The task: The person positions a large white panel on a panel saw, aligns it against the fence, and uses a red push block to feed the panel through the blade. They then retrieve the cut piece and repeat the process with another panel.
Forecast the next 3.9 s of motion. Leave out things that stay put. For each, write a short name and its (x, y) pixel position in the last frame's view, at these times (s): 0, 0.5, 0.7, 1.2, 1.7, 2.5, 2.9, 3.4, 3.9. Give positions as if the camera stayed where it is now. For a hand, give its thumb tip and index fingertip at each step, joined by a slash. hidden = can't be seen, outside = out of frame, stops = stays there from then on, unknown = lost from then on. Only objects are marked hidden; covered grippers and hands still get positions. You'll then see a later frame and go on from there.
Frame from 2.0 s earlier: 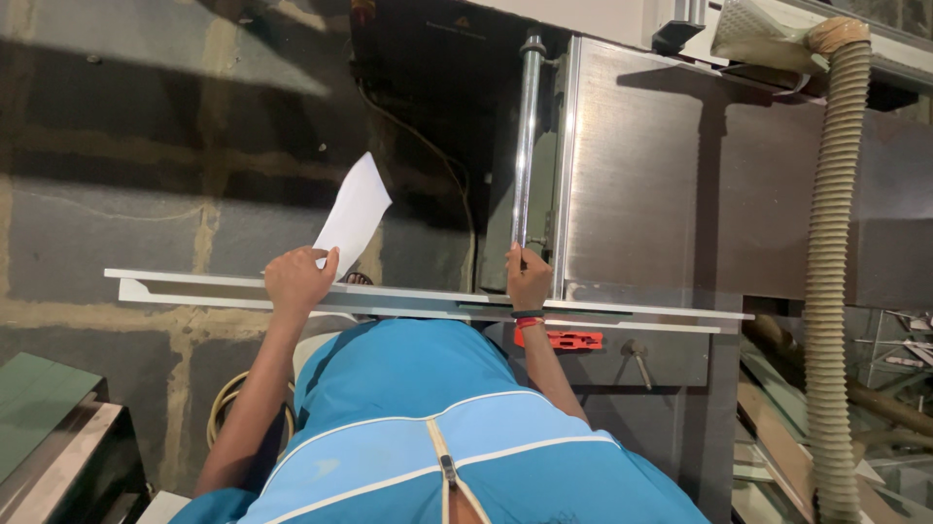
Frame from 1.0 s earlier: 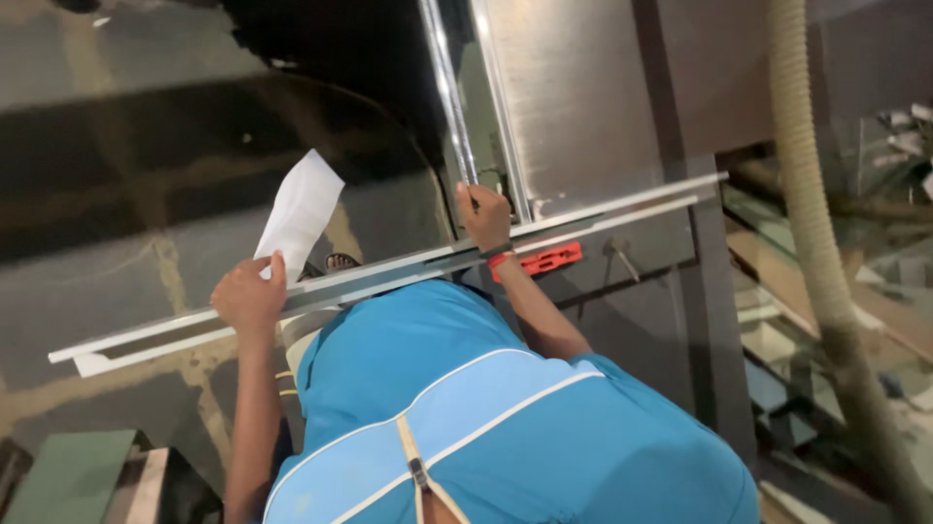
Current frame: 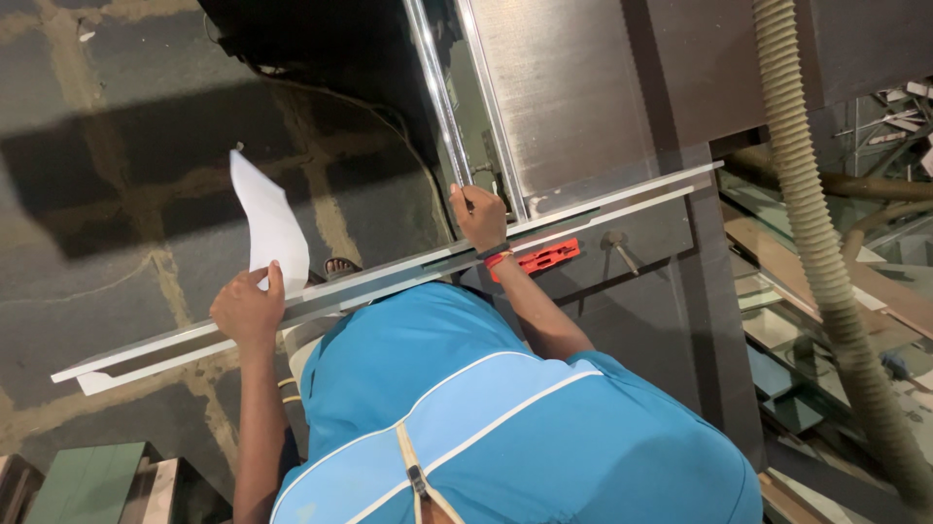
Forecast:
white paper sheet: (273, 226) (266, 227) (258, 235) (275, 219) (281, 221) (306, 234) (310, 245) (312, 235) (309, 233)
left hand: (272, 267)/(261, 271) (273, 266)/(262, 269) (273, 265)/(262, 269) (273, 262)/(262, 269) (274, 263)/(265, 270) (297, 268)/(282, 278) (309, 274)/(284, 295) (304, 269)/(277, 289) (312, 269)/(290, 288)
right hand: (453, 185)/(462, 202) (454, 185)/(459, 199) (454, 186)/(459, 200) (453, 188)/(460, 203) (452, 187)/(454, 201) (455, 186)/(455, 198) (515, 230)/(501, 242) (466, 350)/(451, 365) (464, 315)/(449, 322)

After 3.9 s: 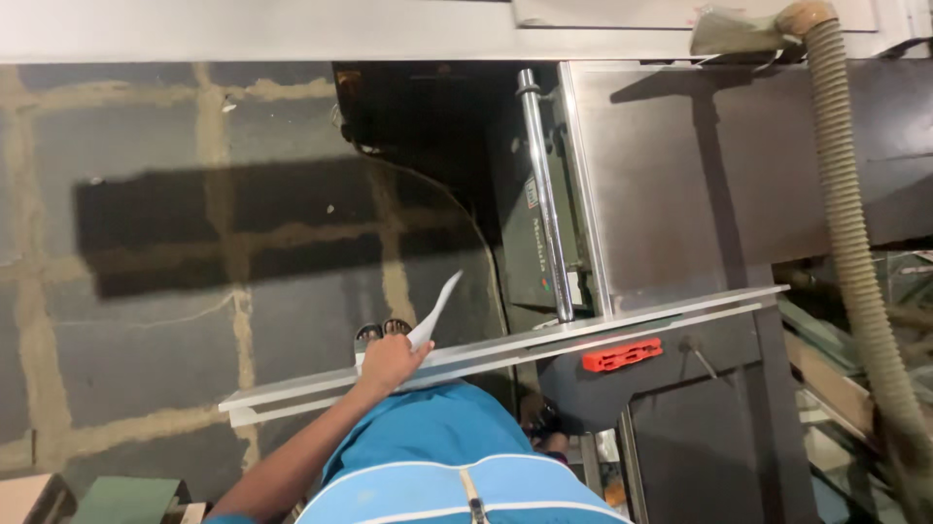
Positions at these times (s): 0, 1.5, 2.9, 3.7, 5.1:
white paper sheet: (432, 316) (491, 304) (486, 221) (478, 226) (480, 236)
long aluminium rip fence: (510, 351) (551, 350) (546, 267) (542, 265) (537, 261)
left hand: (431, 348)/(404, 362) (485, 337)/(461, 334) (471, 238)/(459, 215) (467, 229)/(452, 215) (462, 237)/(449, 228)
right hand: (549, 409)/(534, 413) (620, 402)/(649, 400) (588, 327)/(617, 335) (585, 315)/(616, 329) (596, 303)/(626, 302)

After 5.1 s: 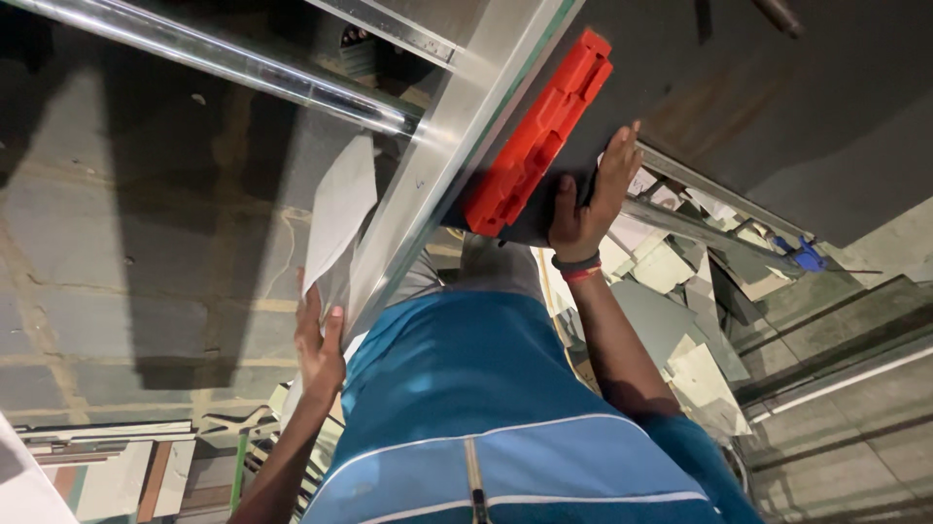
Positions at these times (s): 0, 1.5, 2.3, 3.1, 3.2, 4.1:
white paper sheet: (340, 208) (346, 175) (405, 456) (302, 359) (282, 353) (280, 436)
long aluminium rip fence: (433, 167) (391, 171) stops
left hand: (337, 307)/(311, 273) (360, 252)/(376, 242) (350, 500)/(348, 495) (266, 406)/(272, 382) (263, 393)/(268, 375) (292, 441)/(267, 448)
right hand: (568, 174)/(622, 129) (489, 182)/(462, 178) (533, 242)/(530, 237) (429, 327)/(421, 312) (410, 336)/(400, 321) (329, 274)/(329, 258)

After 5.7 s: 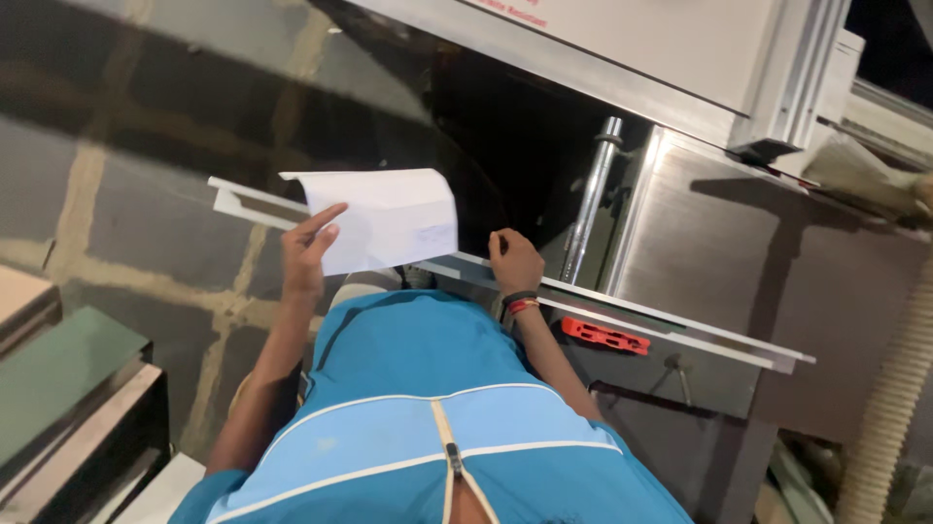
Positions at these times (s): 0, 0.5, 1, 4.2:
white paper sheet: (382, 218) (399, 242) (389, 233) (378, 425)
large white panel with red print: (641, 36) (641, 36) (641, 36) (229, 58)
left hand: (337, 234)/(342, 208) (366, 229)/(373, 214) (345, 228)/(355, 209) (91, 44)/(107, 45)
right hand: (494, 234)/(497, 236) (494, 236)/(495, 241) (497, 232)/(509, 223) (393, 439)/(399, 428)

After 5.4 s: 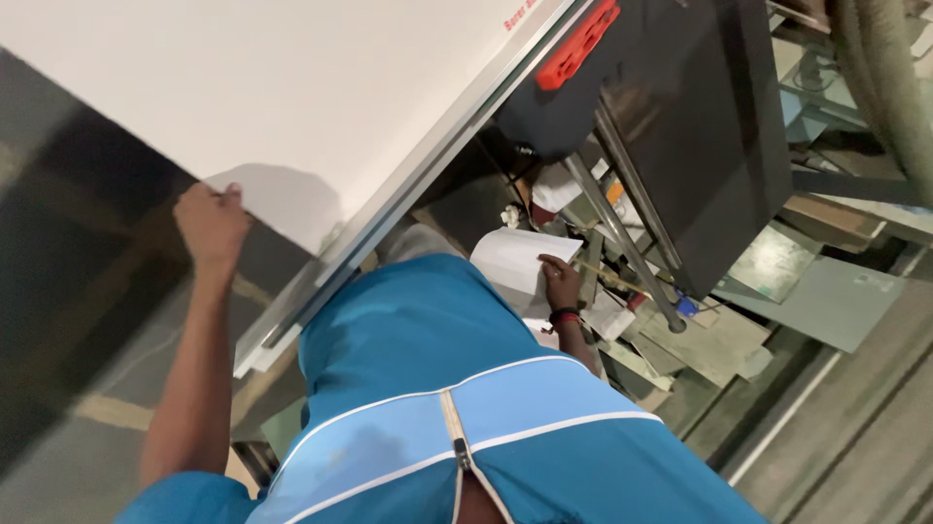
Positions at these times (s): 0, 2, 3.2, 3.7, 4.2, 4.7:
white paper sheet: (522, 266) (555, 286) (518, 251) (483, 129) outside (439, 40)
large white panel with red print: (277, 87) hidden hidden outside outside hidden
left hand: (236, 185)/(224, 199) outside (350, 258)/(318, 228) (350, 252)/(314, 220) (321, 237)/(282, 231) (322, 229)/(293, 241)
right hand: (545, 263)/(540, 254) (569, 283)/(570, 278) (539, 223)/(541, 217) (522, 146)/(513, 125) (504, 30)/(490, 7) (469, 46)/(457, 26)

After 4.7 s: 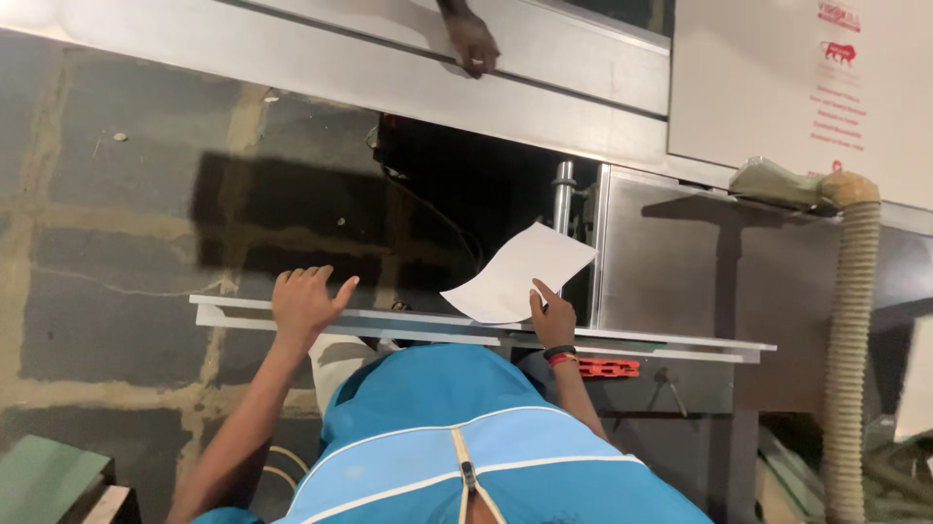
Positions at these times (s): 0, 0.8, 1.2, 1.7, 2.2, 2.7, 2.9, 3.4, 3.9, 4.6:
left hand: (354, 280)/(329, 271) (364, 276)/(351, 275) stops

